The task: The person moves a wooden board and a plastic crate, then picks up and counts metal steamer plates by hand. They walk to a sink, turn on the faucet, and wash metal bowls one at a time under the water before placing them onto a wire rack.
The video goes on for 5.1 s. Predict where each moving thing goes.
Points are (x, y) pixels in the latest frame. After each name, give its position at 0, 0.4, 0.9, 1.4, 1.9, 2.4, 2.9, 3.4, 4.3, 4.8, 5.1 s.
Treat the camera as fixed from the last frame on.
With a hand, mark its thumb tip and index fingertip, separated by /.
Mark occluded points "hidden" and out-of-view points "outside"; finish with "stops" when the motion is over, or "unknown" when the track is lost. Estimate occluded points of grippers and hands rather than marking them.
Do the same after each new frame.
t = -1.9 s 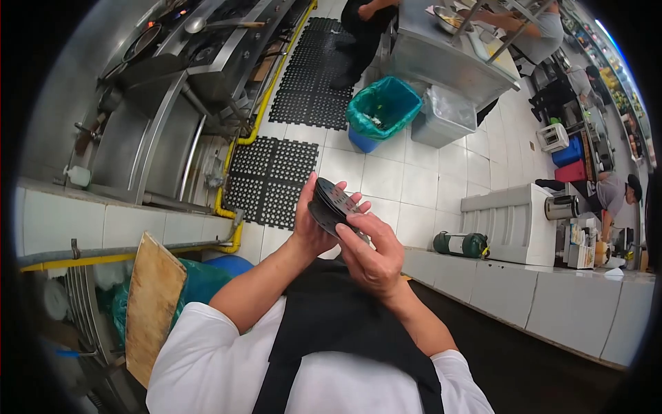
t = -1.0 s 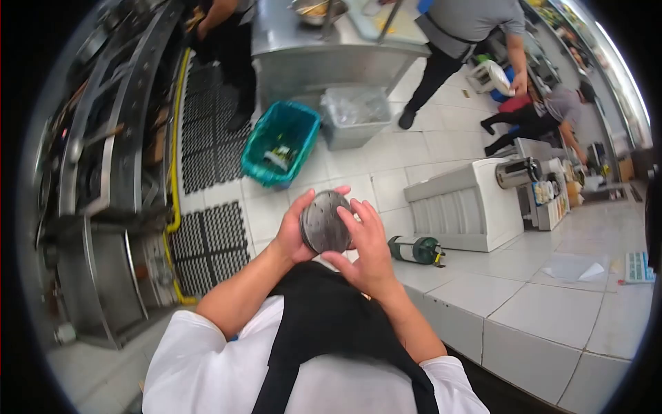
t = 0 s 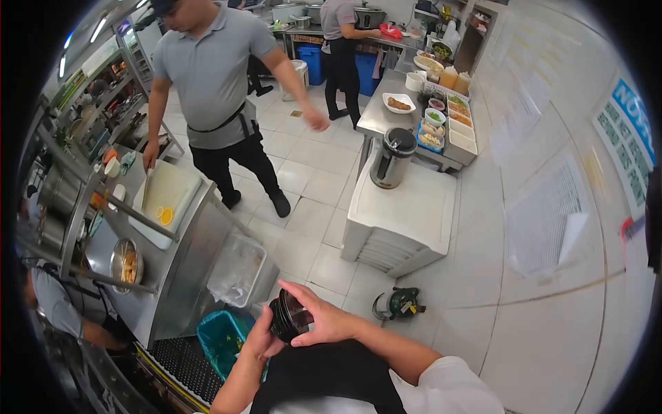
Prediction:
stack of perforated metal steamer plates: (290, 316) (266, 218) (283, 130) (291, 80) (279, 62) (271, 46) (243, 56) (215, 58) (159, 86) (135, 106) (126, 115)
left hand: (263, 301)/(293, 294) (252, 213)/(276, 207) (276, 120)/(292, 129) (290, 74)/(297, 84) (273, 58)/(279, 66) (264, 43)/(265, 51) (239, 51)/(240, 59) (213, 53)/(213, 60) (156, 83)/(155, 94) (131, 106)/(132, 115) (123, 114)/(122, 125)
right hand: (296, 343)/(281, 282) (274, 238)/(270, 190) (282, 136)/(293, 117) (291, 81)/(292, 72) (283, 57)/(278, 60) (277, 43)/(266, 46) (248, 52)/(236, 55) (219, 57)/(208, 59) (164, 79)/(150, 90) (141, 99)/(128, 110) (133, 108)/(118, 118)

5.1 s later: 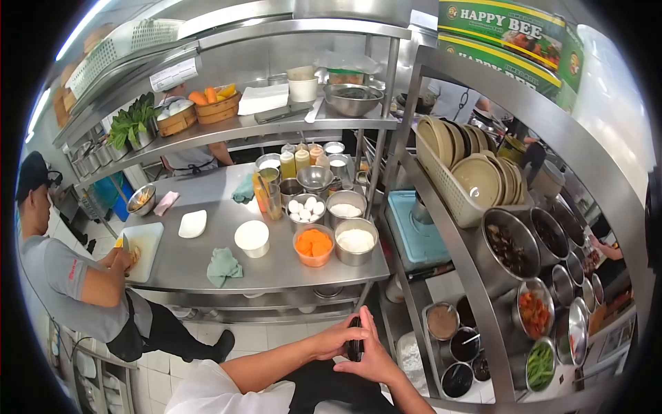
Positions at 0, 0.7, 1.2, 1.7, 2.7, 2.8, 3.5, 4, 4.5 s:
stack of perforated metal steamer plates: (355, 339) (345, 82) (365, 86) (349, 90) hidden hidden hidden hidden hidden
left hand: (363, 330)/(368, 316) (360, 72)/(343, 61) (371, 90)/(358, 68) (360, 90)/(350, 81) (388, 347)/(386, 314) (378, 380)/(380, 353) outside outside outside
right hand: (335, 368)/(365, 309) (375, 328)/(409, 301) (376, 332)/(407, 313) (382, 331)/(406, 314) (375, 376)/(382, 361) (374, 390)/(381, 381) outside outside outside

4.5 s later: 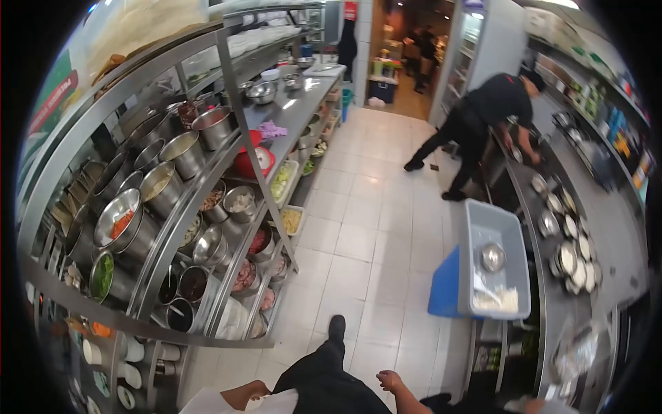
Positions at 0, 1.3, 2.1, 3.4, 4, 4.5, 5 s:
left hand: (274, 390)/(267, 391) (368, 221)/(371, 234) (404, 167)/(397, 171) (446, 162)/(446, 164) (469, 151)/(468, 152) (495, 133)/(496, 133) (496, 131)/(498, 132)
right hand: (375, 375)/(377, 374) (427, 185)/(426, 190) (458, 176)/(457, 179) (504, 194)/(520, 196) (521, 155)/(526, 156) (541, 162)/(544, 162) (543, 161)/(544, 162)

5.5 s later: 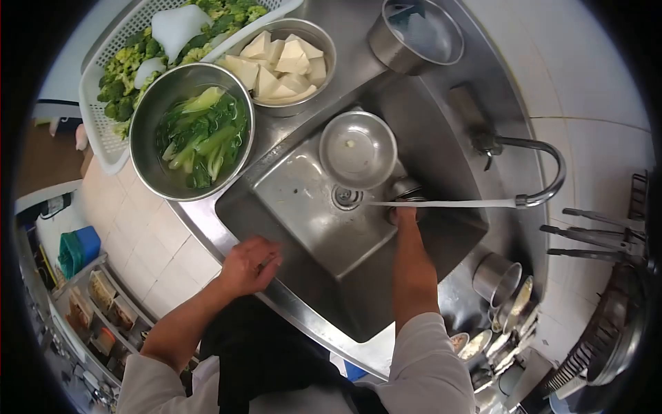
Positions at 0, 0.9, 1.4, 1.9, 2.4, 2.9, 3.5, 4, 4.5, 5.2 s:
steel mixing bowl: hidden (389, 211) (391, 206) (400, 204) (411, 208) (421, 206) (423, 173) (425, 187) (443, 300) (453, 317)
left hand: (275, 256)/(277, 246) (385, 201)/(385, 197) (408, 204)/(410, 201) (419, 200)/(415, 201) (428, 190)/(421, 188) (403, 205)/(404, 191) (409, 158)/(403, 171) (417, 159)/(413, 169) (373, 236)/(379, 229) (386, 228)/(382, 225)
right hand: (396, 196)/(396, 195) (399, 202)/(402, 196) (413, 192)/(417, 182) (420, 197)/(424, 189) (434, 192)/(442, 180) (418, 199)/(416, 195) (430, 192)/(432, 185) (443, 192)/(442, 186) (443, 321)/(446, 315) (429, 336)/(439, 339)

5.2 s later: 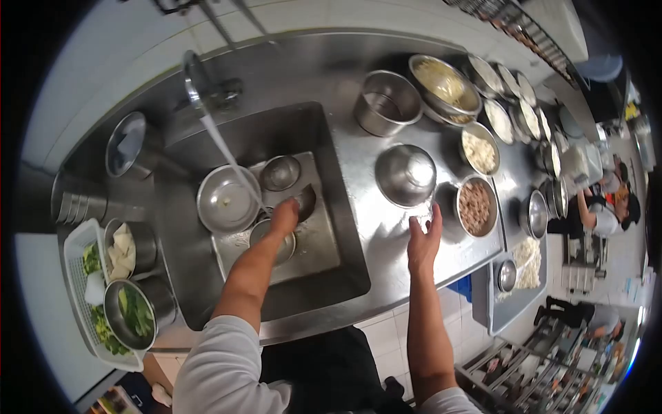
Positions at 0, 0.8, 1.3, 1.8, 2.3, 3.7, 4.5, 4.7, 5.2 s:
steel mixing bowl: (302, 204) (226, 185) (243, 172) (243, 178) (262, 192) (407, 192) stops
steel mixing bowl: (272, 241) (272, 241) (272, 241) (272, 241) (272, 242) (249, 196) (265, 181) (264, 179) (235, 179)
left hand: (295, 205)/(294, 206) (218, 174)/(222, 173) (234, 170)/(235, 168) (232, 196)/(235, 180) (265, 226)/(267, 228) (223, 177)/(233, 183) (253, 199)/(251, 183) (249, 203)/(254, 194) (226, 190)/(237, 188)
right hand: (410, 214)/(430, 200) (233, 181)/(240, 163) (239, 186)/(242, 182) (243, 194)/(249, 187) (254, 179)/(259, 174) (239, 174)/(238, 163) (265, 186)/(261, 181) (256, 192)/(258, 186) (245, 204)/(249, 199)

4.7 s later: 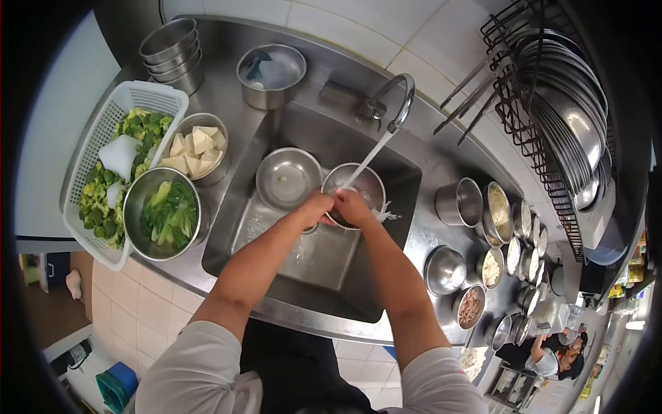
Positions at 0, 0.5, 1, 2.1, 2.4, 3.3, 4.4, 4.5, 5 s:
steel mixing bowl: (354, 195) (342, 180) (357, 193) (445, 277) stops
small steel bowl: hidden hidden hidden (347, 211) (332, 227) (329, 188) (381, 241) (384, 255) (382, 284)
small steel bowl: hidden hidden hidden hidden hidden (335, 248) (335, 248) (329, 248) (306, 234)
left hand: (334, 204)/(338, 199) (325, 180)/(327, 184) (354, 164)/(358, 162) (335, 229)/(334, 227) (329, 244)/(327, 241) (311, 156)/(317, 165) (327, 254)/(324, 251) (316, 261)/(314, 257) (307, 265)/(318, 245)
right hand: (337, 198)/(338, 193) (334, 203)/(337, 201) (366, 184)/(362, 176) (431, 313)/(423, 311) (410, 300)/(403, 297) (347, 169)/(342, 170) (397, 236)/(390, 235) (399, 257)/(392, 257) (394, 291)/(385, 291)

